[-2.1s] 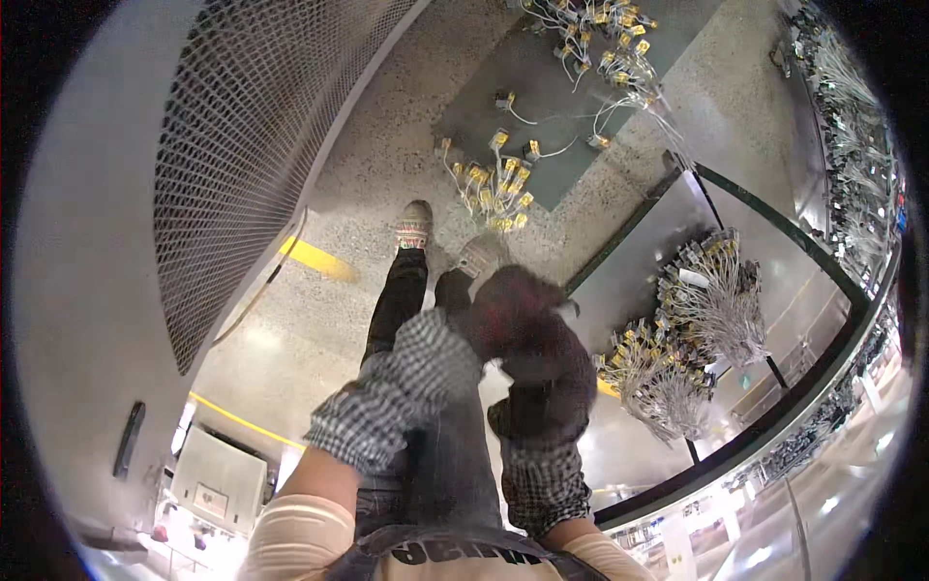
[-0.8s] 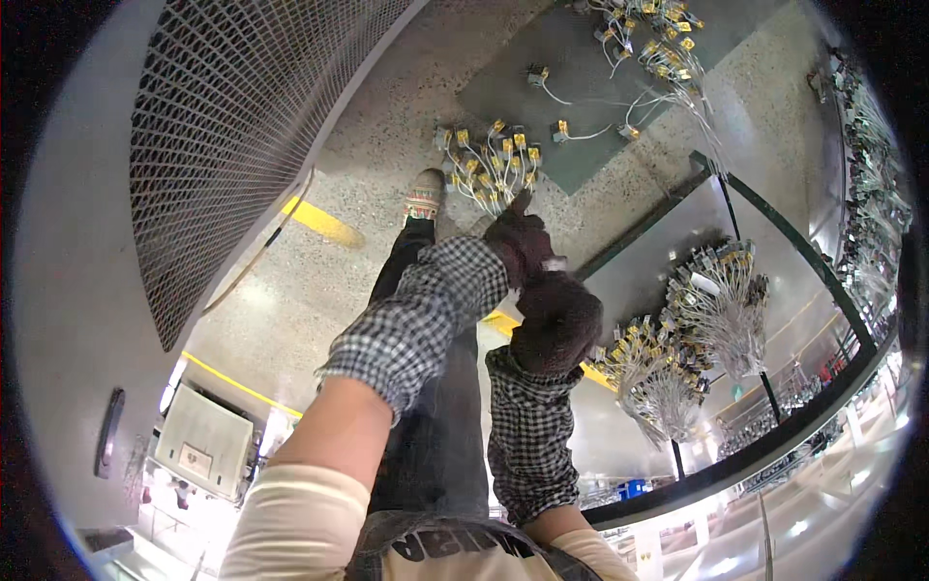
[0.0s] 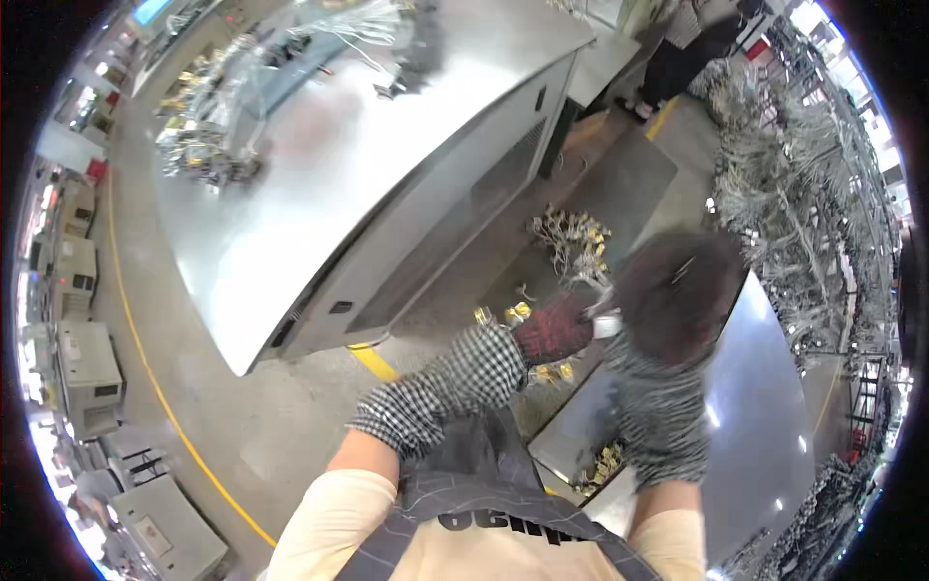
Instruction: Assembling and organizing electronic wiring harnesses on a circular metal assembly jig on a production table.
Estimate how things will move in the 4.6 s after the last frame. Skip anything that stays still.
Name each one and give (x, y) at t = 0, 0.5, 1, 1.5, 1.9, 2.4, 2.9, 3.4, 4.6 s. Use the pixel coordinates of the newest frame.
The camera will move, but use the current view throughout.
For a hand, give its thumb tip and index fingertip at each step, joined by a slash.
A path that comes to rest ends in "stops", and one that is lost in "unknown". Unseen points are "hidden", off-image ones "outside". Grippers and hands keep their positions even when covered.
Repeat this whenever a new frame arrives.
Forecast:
wire harness bundle with yellow-labelled connectors: (540, 337) (420, 119) (248, 97) (273, 94) (247, 101) (166, 190) (251, 107) (308, 128) hidden
wire harness bundle with grey metal connectors: (380, 41) (380, 41) (380, 41) (380, 41) (380, 41) (378, 15) (368, 3) outside hidden

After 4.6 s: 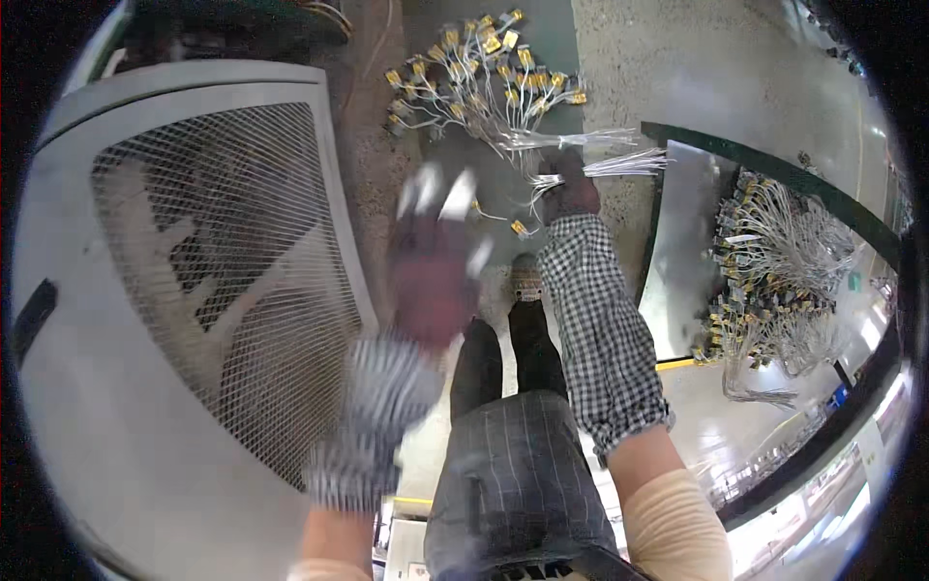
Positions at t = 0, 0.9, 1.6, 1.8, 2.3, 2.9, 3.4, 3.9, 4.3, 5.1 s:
wire harness bundle with yellow-labelled connectors: (457, 105) (426, 160) (419, 308) (458, 386) (488, 502) (485, 388) (465, 366) (473, 336) (492, 314) (495, 331)
wire harness bundle with yellow-labelled connectors: (530, 123) (606, 244) (613, 268) stops
left hand: (479, 245)/(462, 185) (441, 165)/(436, 150) (435, 340)/(449, 331) (465, 458)/(487, 434) (567, 515)/(570, 496) (557, 401)/(556, 386) (556, 412)/(553, 396) (541, 359)/(536, 352) (551, 353)/(536, 329) (556, 363)/(542, 340)
right hand: (556, 156)/(551, 140) (658, 252)/(647, 249) (656, 275)/(683, 260) (514, 360)/(473, 330) outside (603, 534)/(594, 528) (493, 476)/(493, 464) (505, 414)/(506, 402) (565, 337)/(557, 289) (555, 409)/(546, 391)

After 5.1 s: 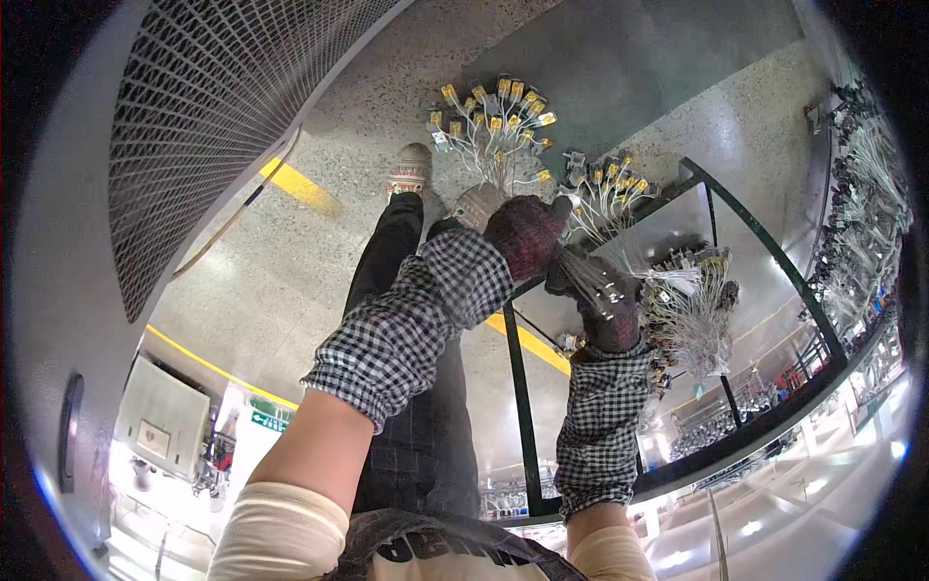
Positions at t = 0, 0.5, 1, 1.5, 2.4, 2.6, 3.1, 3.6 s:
wire harness bundle with yellow-labelled connectors: (501, 167) (548, 224) outside hidden hidden hidden hidden hidden
left hand: (558, 241)/(558, 209) (646, 363)/(627, 344) outside/(731, 537) unknown
right hand: (578, 279)/(566, 255) (639, 364)/(631, 348) unknown

